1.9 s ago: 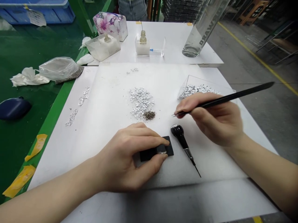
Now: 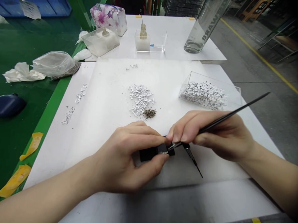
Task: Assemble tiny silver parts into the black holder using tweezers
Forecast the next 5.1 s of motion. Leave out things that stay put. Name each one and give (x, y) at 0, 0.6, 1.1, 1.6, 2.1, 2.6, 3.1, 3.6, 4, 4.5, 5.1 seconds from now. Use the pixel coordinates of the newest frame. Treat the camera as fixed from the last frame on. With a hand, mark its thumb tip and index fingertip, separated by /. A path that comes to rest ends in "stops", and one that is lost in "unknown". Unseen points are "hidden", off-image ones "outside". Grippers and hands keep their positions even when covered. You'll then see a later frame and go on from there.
black tweezers: (218, 122) (217, 131) (216, 130) (216, 129) (215, 129) (216, 130) (227, 142) (215, 128) (202, 104) (201, 106) (218, 126)
left hand: (165, 155)/(175, 156) (164, 155)/(173, 158) (165, 156)/(172, 159) (165, 156)/(171, 153) (164, 156)/(170, 154) (165, 156)/(171, 155) (162, 155)/(172, 159) (164, 154)/(172, 156) (166, 155)/(179, 151) (166, 155)/(180, 150) (166, 156)/(176, 157)
right hand: (192, 141)/(182, 142) (185, 158)/(176, 159) (186, 157)/(178, 157) (185, 154)/(178, 156) (184, 153)/(178, 155) (185, 155)/(177, 157) (187, 164)/(176, 166) (189, 146)/(181, 150) (173, 114)/(169, 113) (173, 116)/(166, 115) (192, 149)/(181, 150)

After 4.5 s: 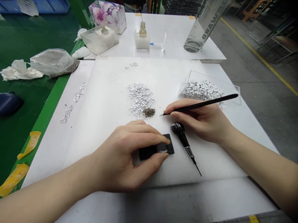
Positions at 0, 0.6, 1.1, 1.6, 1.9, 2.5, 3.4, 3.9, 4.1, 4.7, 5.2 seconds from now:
black tweezers: (200, 105) (217, 124) (226, 129) (222, 126) (218, 124) (218, 123) (216, 125) stops
left hand: (165, 154)/(179, 149) (165, 154)/(175, 156) (163, 153)/(169, 154) (165, 153)/(170, 156) (165, 154)/(170, 155) (164, 153)/(172, 155) (164, 154)/(170, 157) (165, 154)/(170, 158) (165, 153)/(168, 157) stops
right hand: (172, 114)/(165, 114) (191, 148)/(180, 149) (186, 158)/(177, 156) (186, 154)/(177, 153) (186, 152)/(177, 151) (186, 150)/(176, 151) (185, 152)/(176, 152) stops

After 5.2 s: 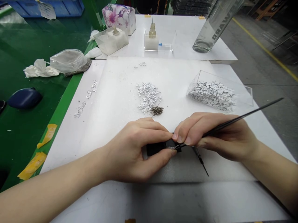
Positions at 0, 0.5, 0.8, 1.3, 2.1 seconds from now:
black tweezers: (227, 123) (228, 123) (227, 124) (229, 125) (234, 121)
left hand: (172, 151)/(176, 151) (173, 151)/(176, 153) (172, 150)/(175, 149) (173, 150)/(178, 154) (173, 149)/(183, 151)
right hand: (193, 149)/(186, 148) (193, 147)/(187, 148) (192, 149)/(186, 148) (193, 149)/(185, 150) (203, 144)/(194, 144)

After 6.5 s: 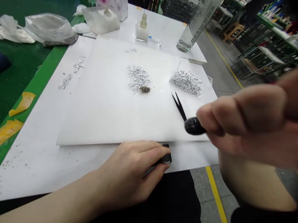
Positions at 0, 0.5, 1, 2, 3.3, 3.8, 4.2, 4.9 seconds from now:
black rectangular holder: (161, 157) (157, 118) (145, 120) (152, 121) (152, 121) (154, 120) (155, 119) (151, 121)
black-handled screwdriver: hidden (180, 111) (177, 110) (173, 108) stops
left hand: (166, 164)/(174, 157) (157, 123)/(167, 117) (148, 121)/(159, 122) (151, 126)/(162, 121) (151, 124)/(162, 118) (150, 117)/(158, 111) (151, 116)/(158, 112) (151, 118)/(155, 116)

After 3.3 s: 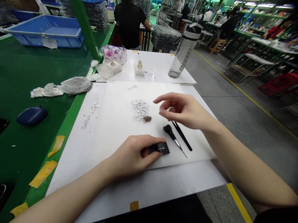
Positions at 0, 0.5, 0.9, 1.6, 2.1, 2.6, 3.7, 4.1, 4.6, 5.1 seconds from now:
black tweezers: (181, 134) (181, 134) (181, 134) (181, 134) (181, 134) (181, 134) (173, 115) (174, 114) (182, 122) (184, 125)
black rectangular holder: (159, 149) (160, 148) (160, 147) (158, 149) (159, 151) (158, 147) (155, 146) (155, 146) (150, 140) (150, 140)
left hand: (158, 153)/(166, 146) (157, 146)/(163, 139) (157, 145)/(162, 140) (157, 146)/(160, 144) (162, 155)/(169, 149) (160, 149)/(166, 142) (160, 150)/(167, 144) (159, 149)/(167, 142) (154, 142)/(162, 138) (155, 142)/(162, 140)
right hand: (159, 113)/(155, 108) (162, 140)/(161, 139) (164, 139)/(156, 142) (162, 141)/(154, 141) (172, 126)/(170, 126) (172, 121)/(170, 117) (156, 121)/(154, 119) (157, 120)/(155, 118) (166, 135)/(161, 131) (164, 140)/(158, 136)

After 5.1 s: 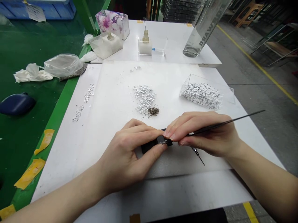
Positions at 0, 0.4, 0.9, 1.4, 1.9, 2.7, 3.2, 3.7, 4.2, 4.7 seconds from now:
black tweezers: (214, 126) (214, 124) (215, 122) (215, 122) (212, 123) (231, 137) (227, 130) (218, 123) (219, 125) (216, 122)
right hand: (178, 146)/(171, 142) (178, 144)/(171, 139) (180, 143)/(173, 140) (179, 143)/(172, 140) (178, 143)/(171, 139) (176, 152)/(170, 150) (177, 151)/(170, 149) (179, 145)/(171, 143) (178, 146)/(171, 143) (179, 141)/(171, 140)

